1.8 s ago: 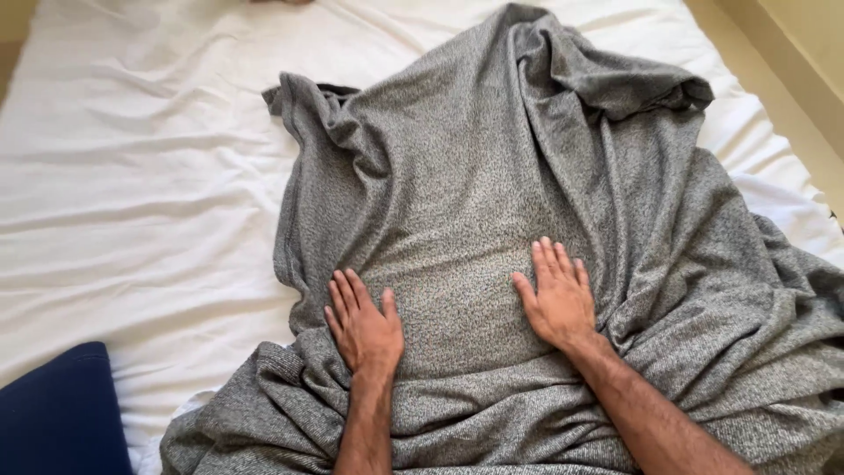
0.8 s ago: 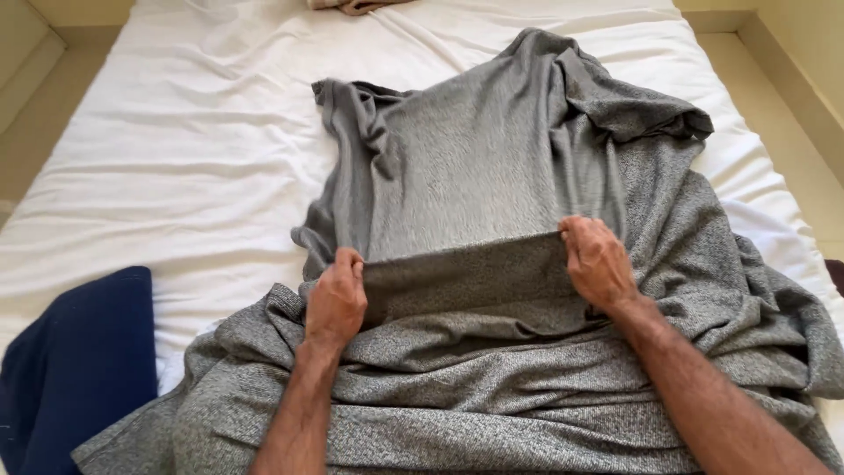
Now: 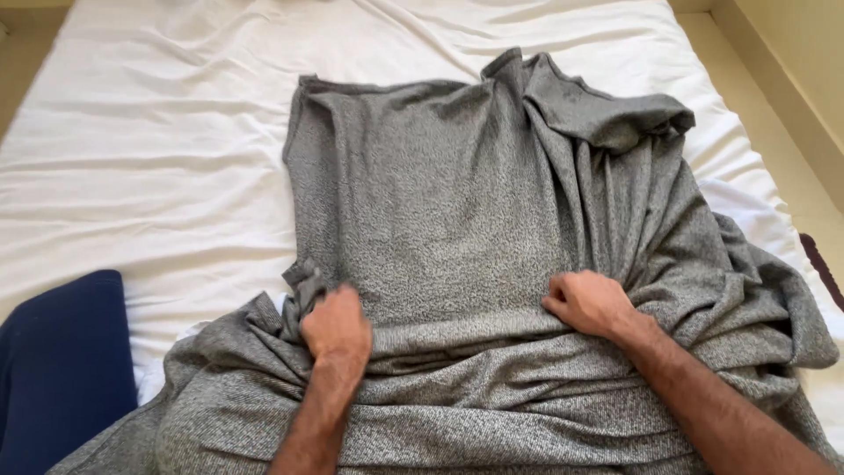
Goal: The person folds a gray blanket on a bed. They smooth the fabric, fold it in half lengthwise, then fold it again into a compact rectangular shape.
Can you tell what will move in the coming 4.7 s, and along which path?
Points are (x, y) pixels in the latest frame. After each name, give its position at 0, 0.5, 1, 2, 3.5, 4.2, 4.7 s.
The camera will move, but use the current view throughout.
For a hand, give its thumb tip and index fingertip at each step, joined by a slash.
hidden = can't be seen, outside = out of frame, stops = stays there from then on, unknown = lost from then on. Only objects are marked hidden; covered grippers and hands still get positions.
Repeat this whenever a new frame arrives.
gray blanket: (488, 297) (484, 289) (484, 288) (476, 277) (483, 279) stops
left hand: (358, 316)/(348, 308) (422, 316)/(365, 261) (407, 295)/(348, 262) (401, 307)/(332, 285) (453, 325)/(429, 264) (409, 301)/(363, 267) (455, 306)/(433, 261)
right hand: (547, 306)/(562, 307) (497, 311)/(505, 253) (514, 303)/(546, 250) (490, 322)/(494, 262) (467, 313)/(487, 248) (512, 291)/(550, 245) (505, 293)/(520, 241)

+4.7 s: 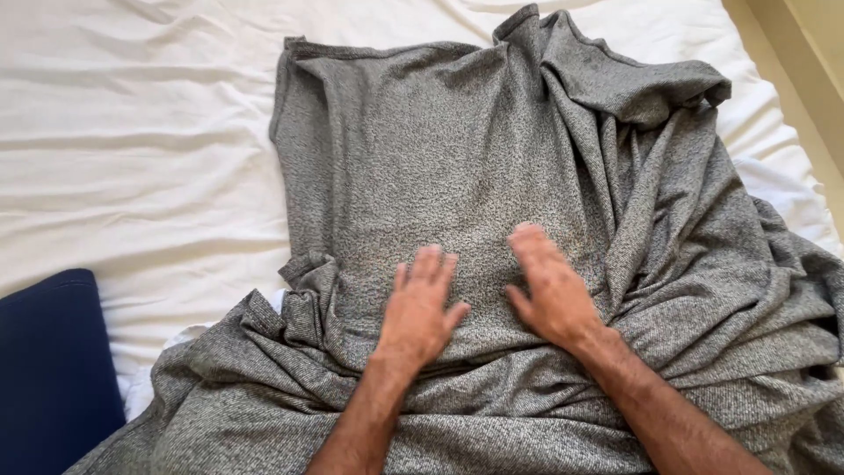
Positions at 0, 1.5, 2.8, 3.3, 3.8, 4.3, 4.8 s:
gray blanket: (488, 277) (498, 234) (508, 280) (504, 275) (505, 266) (526, 312) (518, 326)
left hand: (459, 303)/(434, 253) (395, 170)/(377, 141) (319, 242)/(312, 239) (344, 234)/(335, 223) (325, 227)/(324, 222) (327, 340)/(324, 338) (417, 271)/(405, 256)
right hand: (512, 288)/(530, 231) (499, 205)/(508, 158) (576, 233)/(586, 205) (579, 245)/(590, 219) (588, 229)/(590, 222) (651, 292)/(658, 280) (561, 272)/(590, 283)

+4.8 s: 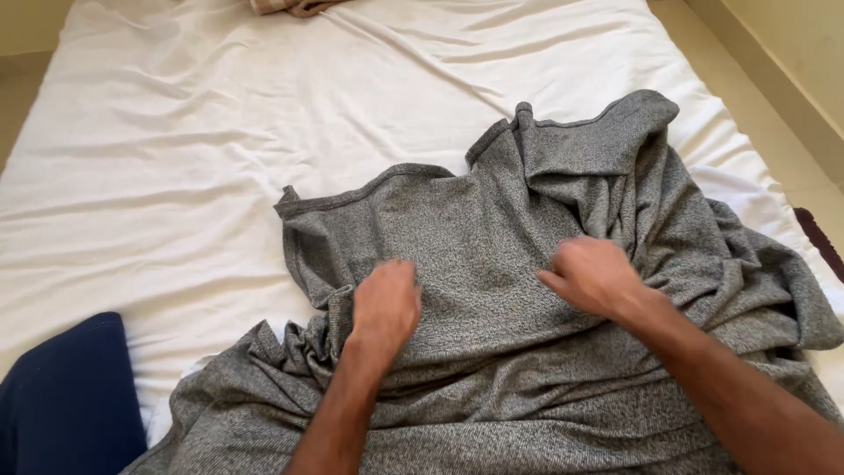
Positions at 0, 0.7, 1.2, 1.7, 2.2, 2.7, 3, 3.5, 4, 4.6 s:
gray blanket: (508, 330) (513, 275) (503, 263) (501, 245) (496, 249) (498, 266) (499, 284) (508, 303) stops
left hand: (415, 288)/(403, 276) (316, 255)/(277, 245) (308, 217)/(295, 196) (293, 199)/(285, 201) (403, 197)/(387, 172) (391, 220)/(363, 199) (429, 261)/(409, 231) (420, 297)/(386, 271) (469, 326)/(459, 288) (409, 296)/(375, 268)
right hand: (541, 278)/(568, 286) (535, 199)/(559, 181) (515, 151)/(526, 131) (521, 103)/(529, 105) (428, 185)/(429, 154) (454, 205)/(472, 165) (466, 259)/(476, 216) (493, 293)/(509, 252) (476, 324)/(477, 281) (507, 314)/(511, 273)

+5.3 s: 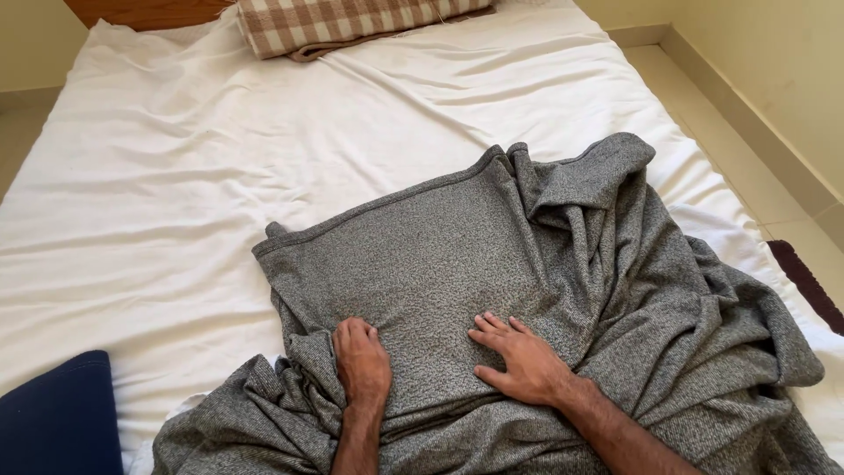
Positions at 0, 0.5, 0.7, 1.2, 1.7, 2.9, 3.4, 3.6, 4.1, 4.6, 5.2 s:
gray blanket: (494, 336) (499, 343) (493, 341) (478, 343) (476, 342) (490, 349) (487, 356) (481, 349) (482, 349) (482, 329) (435, 265)
left hand: (374, 329)/(369, 330) (254, 314)/(257, 319) (144, 334)/(158, 340) (203, 352)/(179, 331) (466, 412)/(474, 374) (488, 457)/(504, 439) (420, 318)/(418, 327) (397, 288)/(350, 270) (315, 311)/(308, 306) (231, 294)/(223, 296) (440, 318)/(418, 259)
right hand: (476, 370)/(475, 328) (487, 339)/(494, 305) (509, 325)/(514, 309) (483, 343)/(483, 309) (520, 403)/(549, 395) unknown

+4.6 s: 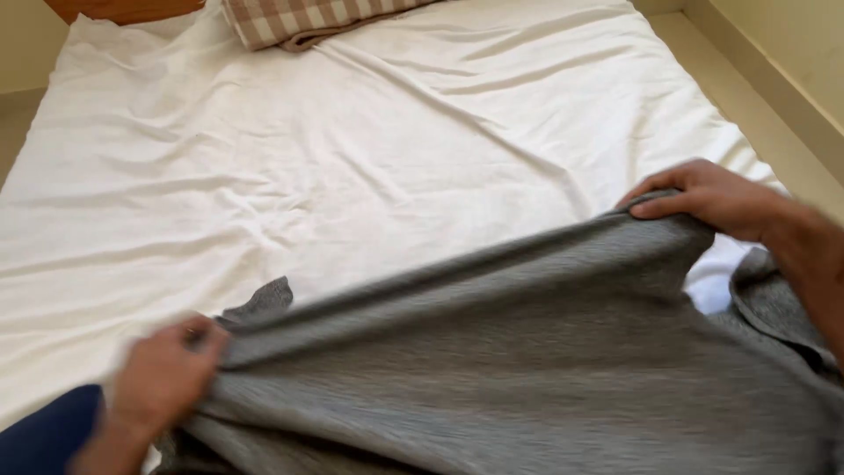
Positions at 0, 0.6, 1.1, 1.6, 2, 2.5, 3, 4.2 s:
gray blanket: (501, 369) (446, 295) (472, 326) (482, 353) (485, 361) (494, 354) (491, 357) (456, 297)
left hand: (220, 330)/(212, 329) (453, 356)/(427, 287) (386, 408)/(390, 390) (327, 458)/(300, 461) (442, 378)/(453, 336) (380, 342)/(333, 327) (392, 343)/(330, 331) (303, 246)/(268, 224)
right hand: (632, 210)/(618, 199) (531, 218)/(527, 183) (561, 381)/(565, 372) (561, 454)/(573, 436) (557, 460)/(538, 460) (608, 303)/(635, 290) (679, 273)/(699, 281) (549, 173)/(569, 139)

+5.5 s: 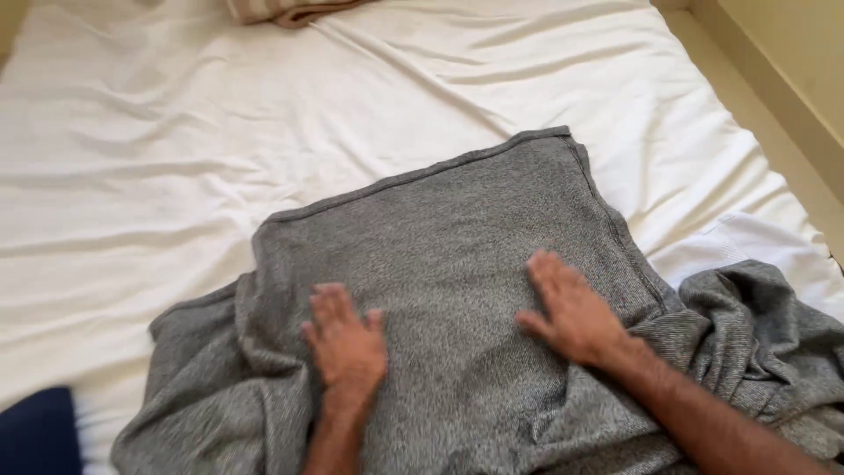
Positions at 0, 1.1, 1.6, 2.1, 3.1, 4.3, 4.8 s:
gray blanket: (462, 336) (476, 384) (474, 390) (470, 389) (455, 354) (463, 374) (471, 377)
left hand: (380, 308)/(339, 281) (414, 376)/(382, 334) (433, 369)/(407, 328) (380, 341)/(337, 322) (391, 327)/(340, 305) (377, 319)/(333, 300) (456, 347)/(438, 307)
right hand: (520, 307)/(539, 252) (509, 362)/(518, 308) (497, 370)/(499, 314) (510, 333)/(526, 290) (494, 320)/(510, 274) (502, 309)/(525, 270) (476, 351)/(474, 304)

